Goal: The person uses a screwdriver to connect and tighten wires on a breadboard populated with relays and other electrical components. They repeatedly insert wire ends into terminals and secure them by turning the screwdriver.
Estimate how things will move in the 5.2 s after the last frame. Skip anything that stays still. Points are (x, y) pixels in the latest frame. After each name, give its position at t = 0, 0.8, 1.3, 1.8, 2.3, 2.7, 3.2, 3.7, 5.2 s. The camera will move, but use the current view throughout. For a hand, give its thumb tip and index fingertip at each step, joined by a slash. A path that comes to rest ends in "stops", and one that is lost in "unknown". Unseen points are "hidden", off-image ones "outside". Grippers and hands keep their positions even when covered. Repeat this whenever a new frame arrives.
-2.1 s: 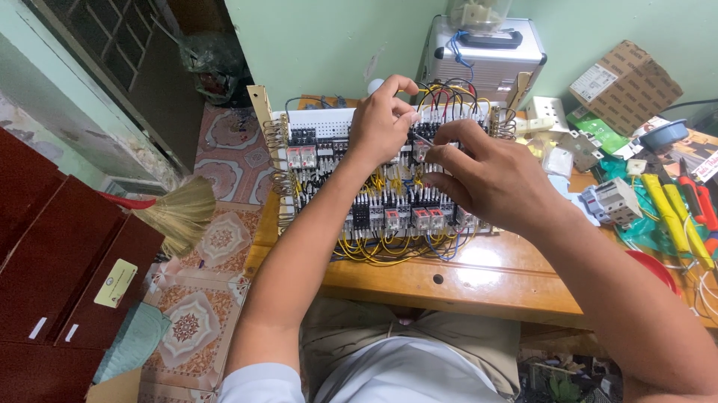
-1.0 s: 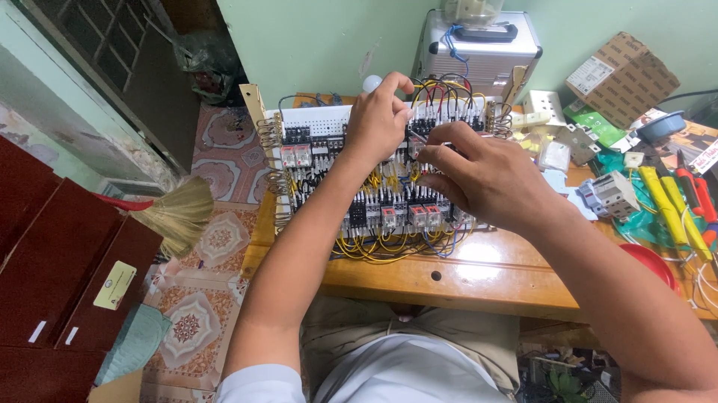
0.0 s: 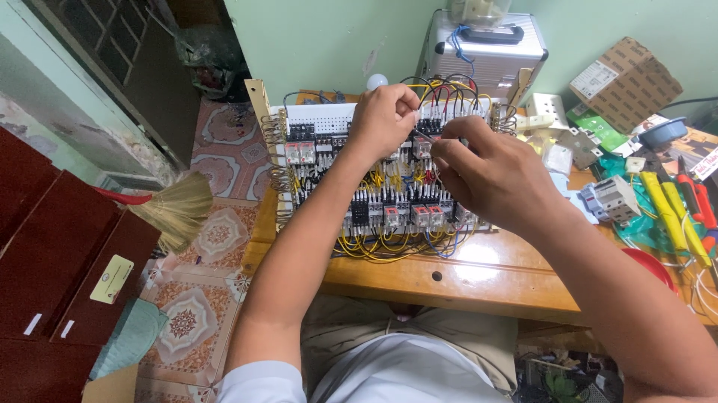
orange and blue screwdriver: (440, 144) (440, 143) (438, 143) (440, 141) (439, 144) (436, 143) (434, 147) (427, 145) (549, 266)
left hand: (416, 115)/(418, 110) (413, 114)/(415, 111) (413, 113)/(416, 111) (412, 114)/(415, 111) (412, 117)/(415, 116) (408, 118)/(415, 97) (404, 119)/(416, 98) (405, 117)/(415, 98) (525, 224)/(530, 221)
right hand: (442, 158)/(442, 147) (446, 162)/(437, 149) (424, 167)/(437, 150) (445, 160)/(438, 148) (447, 157)/(440, 149) (428, 169)/(444, 152) (434, 161)/(451, 151) (425, 158)/(441, 154) (568, 252)/(565, 256)

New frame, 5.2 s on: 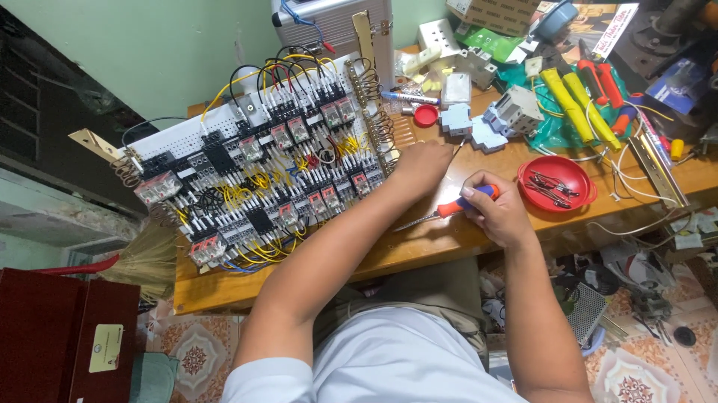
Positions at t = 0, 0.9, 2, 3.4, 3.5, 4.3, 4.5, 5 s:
orange and blue screwdriver: (451, 208) (491, 175) (413, 196) (309, 155) (308, 154) (279, 128) (277, 125) (289, 129)
short black wire with white ends: (454, 154) (368, 103) (323, 172) (271, 104) (272, 104) (283, 90) (283, 92) (276, 99)
left hand: (439, 168)/(442, 163) (345, 108)/(356, 100) (361, 181)/(367, 171) (281, 99)/(291, 96) (281, 100)/(291, 97) (280, 100)/(290, 97) (280, 101)/(289, 101) (274, 98)/(286, 106)
right hand: (463, 188)/(464, 193) (469, 169)/(463, 153) (383, 186)/(384, 189) (315, 188)/(322, 168) (313, 186)/(318, 168) (287, 127)/(263, 120) (291, 154)/(271, 147) (313, 143)/(288, 135)

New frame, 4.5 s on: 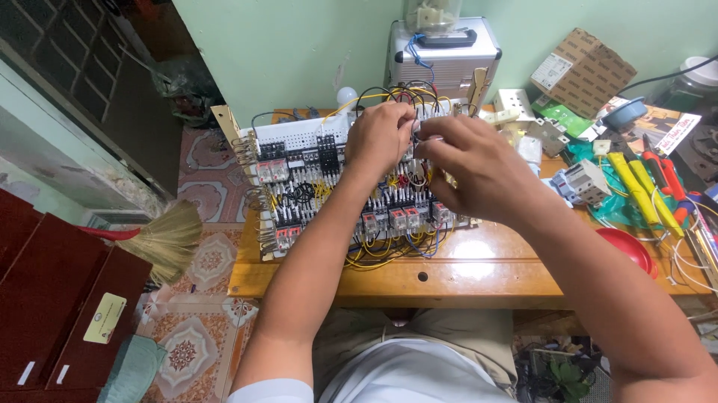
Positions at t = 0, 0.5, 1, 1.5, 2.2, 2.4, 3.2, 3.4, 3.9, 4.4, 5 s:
orange and blue screwdriver: (431, 140) (438, 146) (437, 149) (439, 150) (440, 148) (441, 149) (440, 147) (438, 144) (443, 147) stops
left hand: (410, 122)/(416, 123) (409, 118)/(415, 127) (412, 123)/(421, 127) (410, 127)/(417, 131) (409, 125)/(416, 128) (411, 124)/(414, 128) (414, 121)/(405, 130) (414, 123)/(400, 132) (413, 124)/(408, 130) (413, 120)/(412, 128) (414, 123)/(415, 128)
right hand: (431, 168)/(422, 157) (452, 163)/(438, 151) (438, 163)/(433, 151) (441, 166)/(437, 153) (441, 167)/(441, 153) (443, 167)/(443, 153) (454, 163)/(443, 148) (449, 162)/(437, 146) (450, 150)/(446, 140) (442, 155)/(448, 139) (442, 159)/(447, 141)

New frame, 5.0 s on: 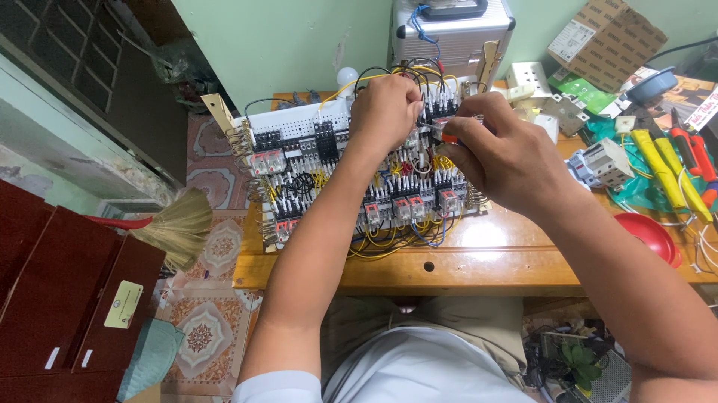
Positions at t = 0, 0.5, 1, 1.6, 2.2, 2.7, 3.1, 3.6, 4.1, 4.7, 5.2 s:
orange and blue screwdriver: (449, 135) (443, 130) (448, 134) (445, 135) (442, 135) (442, 136) (437, 138) (440, 135) (457, 109) (453, 112) (453, 113)
short black wire with white ends: (424, 95) (408, 102) (415, 101) (425, 91) (425, 87) (424, 88) (424, 88) (418, 98) (401, 79) (399, 73) (403, 73)
left hand: (418, 105)/(418, 110) (417, 108)/(410, 111) (419, 105)/(403, 115) (410, 112)/(417, 120) (409, 112)/(417, 119) (408, 112)/(418, 119) (411, 111)/(418, 114) (414, 114)/(437, 107) (371, 88)/(395, 84) (389, 85)/(387, 90) (396, 88)/(396, 86)
right hand: (446, 147)/(451, 127) (462, 146)/(440, 129) (445, 142)/(450, 126) (442, 149)/(455, 130) (456, 146)/(449, 129) (452, 144)/(449, 127) (451, 147)/(455, 146) (439, 151)/(466, 137) (460, 117)/(480, 108) stops

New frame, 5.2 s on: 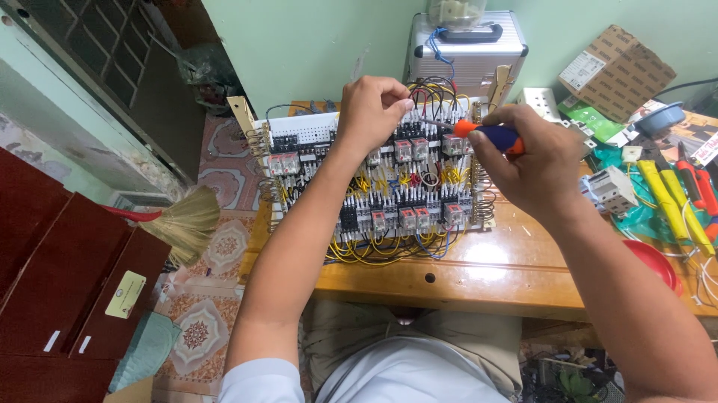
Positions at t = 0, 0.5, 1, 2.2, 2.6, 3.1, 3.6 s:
orange and blue screwdriver: (464, 129) (458, 135) (442, 147) (412, 151) (399, 147) (399, 150) (403, 144)
short black wire with white ends: (420, 88) (418, 89) (403, 88) stops
left hand: (412, 102)/(411, 100) (404, 107)/(407, 97) (390, 114)/(393, 103) stops
right hand: (473, 135)/(492, 128) (472, 138)/(480, 123) (455, 155)/(463, 138) (402, 174)/(409, 170) (393, 166)/(402, 158) (397, 169)/(415, 146) (395, 171)/(406, 156)

